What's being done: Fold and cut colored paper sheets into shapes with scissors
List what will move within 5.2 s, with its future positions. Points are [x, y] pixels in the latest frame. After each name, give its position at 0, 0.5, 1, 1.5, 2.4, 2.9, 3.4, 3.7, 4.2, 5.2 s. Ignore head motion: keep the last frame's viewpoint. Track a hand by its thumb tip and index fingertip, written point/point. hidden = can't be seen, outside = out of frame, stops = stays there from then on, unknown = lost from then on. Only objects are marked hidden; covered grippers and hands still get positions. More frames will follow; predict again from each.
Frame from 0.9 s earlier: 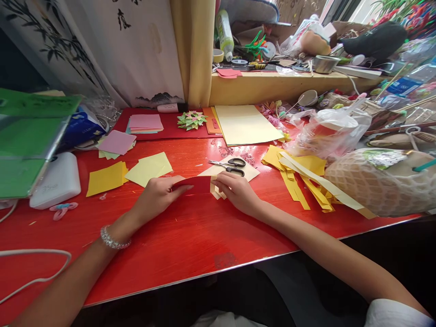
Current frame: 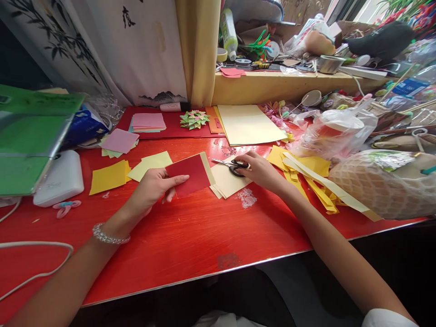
black-handled scissors: [232, 165] [229, 153] [227, 180] [221, 185] [220, 185] [220, 185] [220, 184] [219, 184] [220, 184] [224, 182]
red paper square: [188, 175] [178, 164] [170, 156] [172, 158] [182, 166] [182, 166] [184, 167] [187, 171] [190, 174] [196, 178]
small pale yellow paper sheets: [206, 168] [196, 154] [188, 142] [191, 144] [202, 152] [201, 152] [203, 154] [206, 159] [208, 161] [212, 164]
left hand: [188, 177]/[181, 187] [179, 168]/[160, 187] [171, 162]/[144, 181] [173, 164]/[152, 184] [182, 171]/[168, 191] [183, 170]/[167, 191] [185, 171]/[166, 194] [188, 174]/[166, 196] [190, 176]/[168, 197] [197, 181]/[174, 197]
right hand: [239, 169]/[235, 162] [232, 165]/[225, 153] [222, 194]/[208, 181] [214, 196]/[206, 188] [211, 195]/[209, 191] [210, 194]/[214, 195] [211, 192]/[213, 196] [211, 192]/[217, 197] [211, 190]/[218, 197] [211, 189]/[208, 174]

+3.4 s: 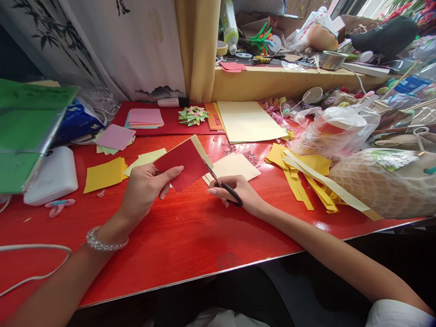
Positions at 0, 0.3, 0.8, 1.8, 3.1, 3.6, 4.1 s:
black-handled scissors: [219, 183] [219, 183] [220, 183] [224, 181] [224, 180] [228, 173] [228, 174]
red paper square: [182, 164] [186, 168] [189, 172] [195, 176] [198, 181] [172, 158] [143, 165]
small pale yellow paper sheets: [202, 152] [205, 157] [208, 159] [211, 162] [213, 165] [160, 144] [144, 179]
left hand: [183, 169]/[164, 193] [187, 172]/[164, 194] [189, 174]/[166, 196] [196, 179]/[172, 196] [200, 183]/[176, 195] [174, 163]/[157, 178] [147, 164]/[133, 162]
right hand: [210, 191]/[212, 195] [210, 191]/[216, 196] [210, 189]/[217, 196] [210, 187]/[207, 172] [212, 184]/[222, 188] [219, 173]/[227, 185] [222, 172]/[228, 184]

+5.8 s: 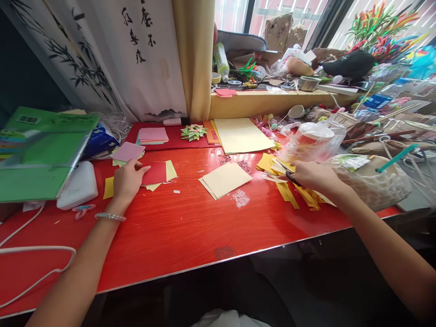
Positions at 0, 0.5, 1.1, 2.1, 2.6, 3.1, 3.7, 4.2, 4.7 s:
black-handled scissors: [287, 172] [247, 153] [240, 153] [234, 160] [231, 165] stops
red paper square: [153, 174] [152, 171] [163, 154] [215, 188] stops
stack of pale yellow paper squares: [167, 173] [167, 173] [167, 173] [167, 173] [163, 170] [158, 167] [173, 156] [173, 153] [173, 152]
left hand: [149, 166]/[144, 168] [147, 163]/[143, 159] [154, 157]/[152, 157] [170, 151]/[163, 152] unknown
right hand: [280, 180]/[295, 178] [247, 155]/[254, 146] [240, 154]/[244, 155] [238, 162]/[240, 164] [237, 171]/[235, 164] [173, 173]/[177, 159] [183, 157]/[184, 146] [187, 160]/[183, 139] [186, 161]/[184, 140]

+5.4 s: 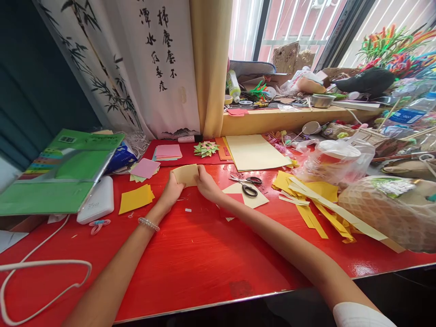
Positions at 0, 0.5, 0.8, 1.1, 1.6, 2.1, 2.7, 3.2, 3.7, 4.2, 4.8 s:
black-handled scissors: [245, 183] [245, 183] [245, 183] [245, 183] [245, 183] [245, 183] [245, 183] [245, 183] [244, 181] [247, 179] [254, 175]
red paper square: [227, 213] [227, 213] [227, 213] [227, 213] [227, 213] [227, 213] [227, 213] [227, 213] [244, 207] [228, 196] [218, 189]
rectangular pale yellow paper sheets: [243, 195] [243, 195] [243, 195] [243, 195] [243, 195] [243, 195] [243, 195] [243, 195] [243, 194] [249, 184] [236, 184]
stack of pale yellow paper squares: [185, 175] [179, 188] [177, 186] [182, 186] stops
stack of bright yellow paper squares: [136, 199] [137, 199] [143, 191] [150, 182] [179, 172] [181, 177] [156, 180] [143, 197] stops
left hand: [188, 184]/[183, 173] [142, 200]/[141, 185] unknown
right hand: [197, 178]/[194, 174] [189, 186]/[186, 187] [187, 183]/[184, 183] [184, 182]/[183, 169] [189, 173]/[192, 178] [191, 176]/[191, 177] [194, 157]/[192, 160] [246, 185]/[248, 182] [246, 187]/[246, 181] [256, 172]/[248, 166] [240, 189]/[237, 182]

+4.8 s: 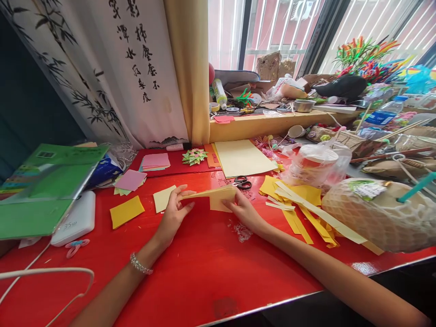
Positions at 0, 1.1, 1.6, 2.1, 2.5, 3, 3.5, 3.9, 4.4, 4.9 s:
red paper square: [196, 203] [191, 205] [195, 207] [199, 209] [198, 209] [195, 208] [196, 209] [194, 204] [191, 204] [177, 194]
rectangular pale yellow paper sheets: [214, 197] [209, 198] [212, 199] [213, 200] [213, 200] [212, 201] [212, 200] [207, 195] [205, 193] [186, 180]
left hand: [193, 201]/[187, 187] [199, 202]/[196, 192] [200, 206]/[199, 198] [199, 209]/[200, 203] [199, 208]/[200, 203] [194, 207]/[197, 205] [200, 210]/[195, 215] [197, 206]/[192, 212] [194, 203]/[192, 206] [183, 194]/[182, 197]
right hand: [224, 199]/[222, 191] [226, 198]/[223, 196] [228, 195]/[224, 194] [228, 194]/[224, 192] [228, 194]/[224, 193] [229, 195]/[235, 203] [228, 194]/[232, 202] [238, 186]/[235, 183] [247, 187]/[246, 186] [235, 193]/[233, 185]

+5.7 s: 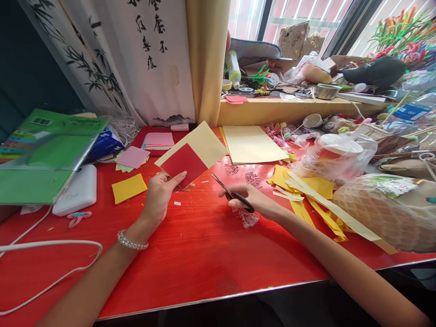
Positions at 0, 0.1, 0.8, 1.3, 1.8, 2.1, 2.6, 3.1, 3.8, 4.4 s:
red paper square: [184, 166] [187, 167] [194, 173] [195, 173] [194, 174] [195, 174] [195, 174] [195, 176] [200, 181] [203, 183]
rectangular pale yellow paper sheets: [196, 150] [199, 152] [207, 158] [208, 160] [208, 160] [207, 160] [207, 159] [206, 161] [211, 166] [213, 169]
left hand: [187, 172]/[187, 174] [190, 174]/[189, 177] [197, 179]/[193, 183] [198, 180]/[195, 182] [198, 180]/[192, 186] [198, 180]/[192, 185] [197, 180]/[192, 188] [198, 181]/[194, 189] [202, 186]/[199, 197] [205, 188]/[201, 202]
right hand: [227, 203]/[220, 198] [226, 202]/[218, 196] [226, 199]/[216, 196] [224, 199]/[218, 199] [225, 200]/[226, 206] [224, 200]/[225, 205] [223, 199]/[223, 204] [222, 199]/[226, 206] [223, 199]/[228, 207] [222, 196]/[222, 203]

